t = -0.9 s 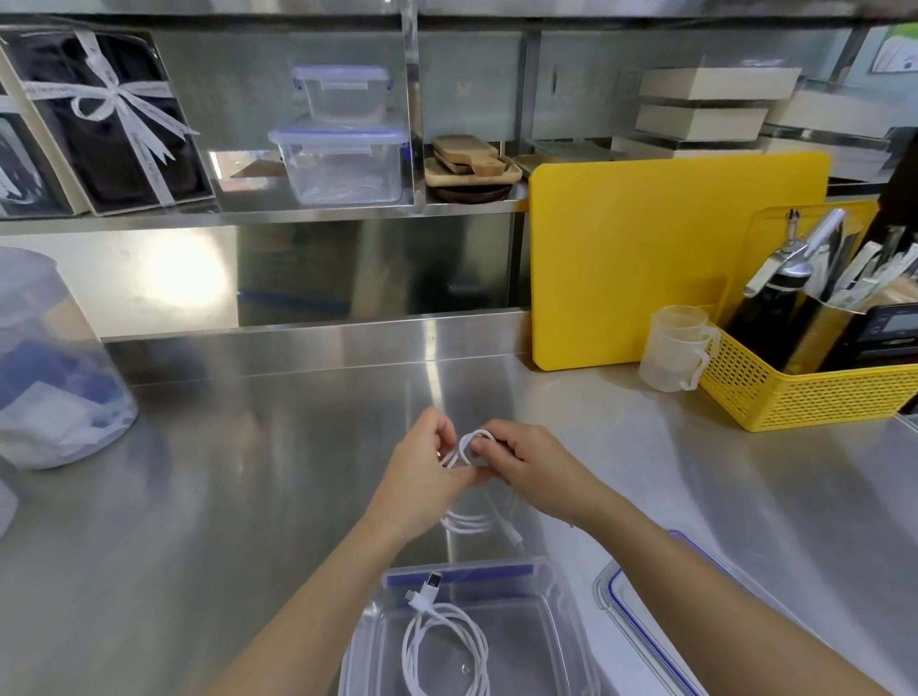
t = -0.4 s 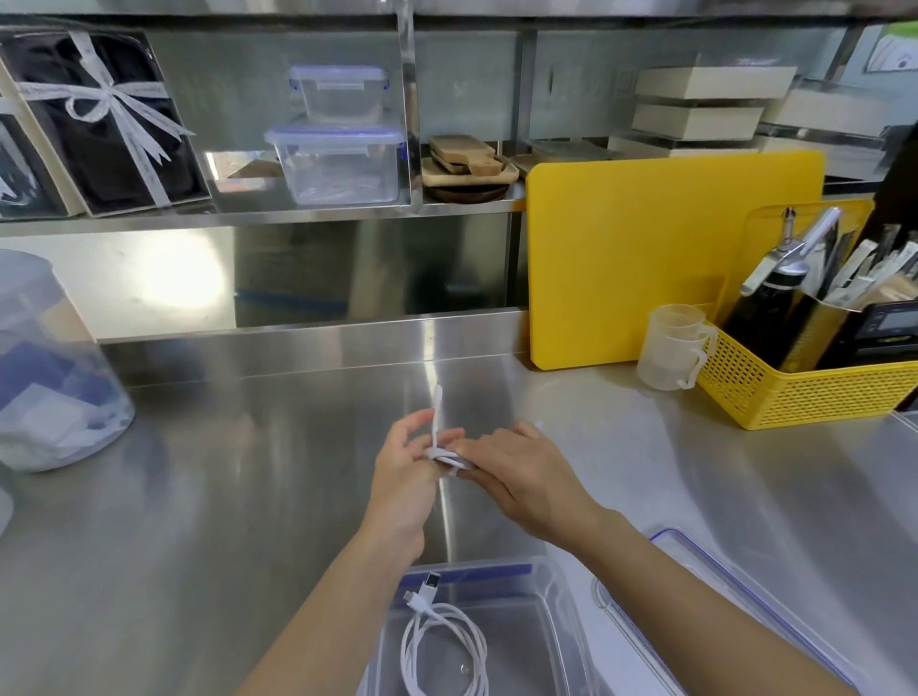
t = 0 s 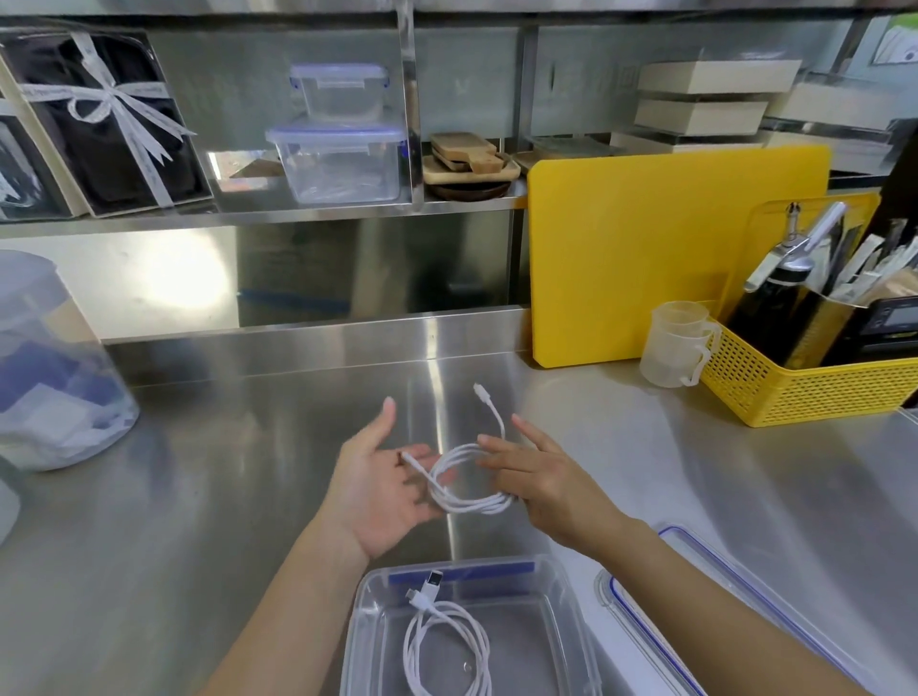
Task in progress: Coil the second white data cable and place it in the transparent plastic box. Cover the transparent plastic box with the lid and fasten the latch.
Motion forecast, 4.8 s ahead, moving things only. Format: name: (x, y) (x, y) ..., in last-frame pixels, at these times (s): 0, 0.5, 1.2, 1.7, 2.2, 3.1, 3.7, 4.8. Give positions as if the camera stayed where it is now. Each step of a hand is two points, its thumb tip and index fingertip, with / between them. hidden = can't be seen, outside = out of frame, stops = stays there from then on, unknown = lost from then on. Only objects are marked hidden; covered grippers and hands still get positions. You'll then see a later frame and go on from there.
white data cable: (470, 478) (472, 493) (488, 506) (492, 519) (522, 635) (517, 667) (514, 646) (514, 646)
clear lid with blue seal: (720, 614) (720, 614) (720, 614) (720, 614) (720, 614) (720, 614) (720, 614) outside
left hand: (417, 418)/(443, 453) (460, 480)/(470, 476) (470, 465)/(484, 477) (474, 505)/(465, 499) (492, 598)/(477, 606) (494, 647)/(474, 631) (501, 576)/(481, 559) (605, 541)/(611, 544)
right hand: (511, 472)/(502, 486) (497, 489)/(488, 439) (490, 470)/(497, 467) (514, 477)/(523, 473) (532, 568)/(541, 566) (528, 592)/(515, 578) (529, 571)/(525, 555) (804, 606)/(794, 610)

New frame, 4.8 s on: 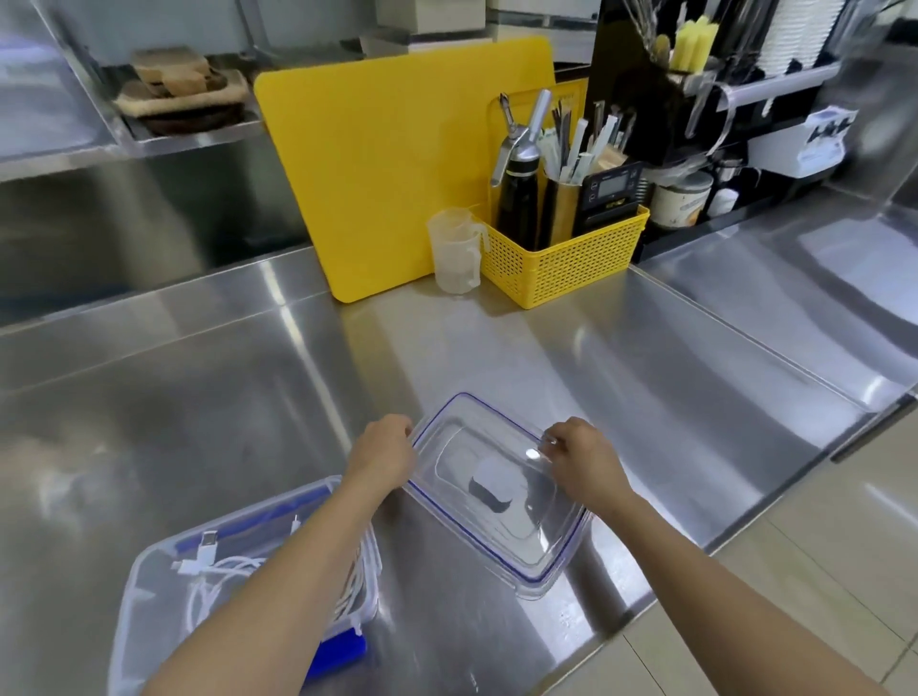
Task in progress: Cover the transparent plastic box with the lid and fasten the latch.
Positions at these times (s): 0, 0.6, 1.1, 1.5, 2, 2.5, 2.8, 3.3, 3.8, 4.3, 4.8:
clear lid with blue seal: (495, 485) (301, 447) (253, 499) (252, 552) (270, 554) (270, 556) (275, 552) (283, 554) (284, 554) (276, 558) (274, 559)
clear plastic box with blue latches: (244, 596) (244, 596) (244, 596) (244, 596) (263, 620) (263, 620) (268, 610) (270, 600) (271, 597) (260, 597) (260, 594)
left hand: (397, 444)/(407, 444) (257, 436)/(255, 431) (138, 529)/(132, 494) (140, 601)/(125, 568) (137, 603)/(158, 585) (159, 618)/(162, 621) (166, 616)/(166, 609) (176, 537)/(203, 547) (176, 544)/(174, 524) outside/(298, 606) (283, 673)/(300, 604)
right hand: (548, 437)/(545, 442) (360, 444)/(375, 449) (329, 458)/(337, 452) (317, 502)/(328, 483) (338, 516)/(362, 498) (337, 517)/(357, 501) (335, 511)/(353, 491) (301, 463)/(316, 493) (267, 497)/(277, 480) (256, 501)/(260, 482) (258, 501)/(270, 484)

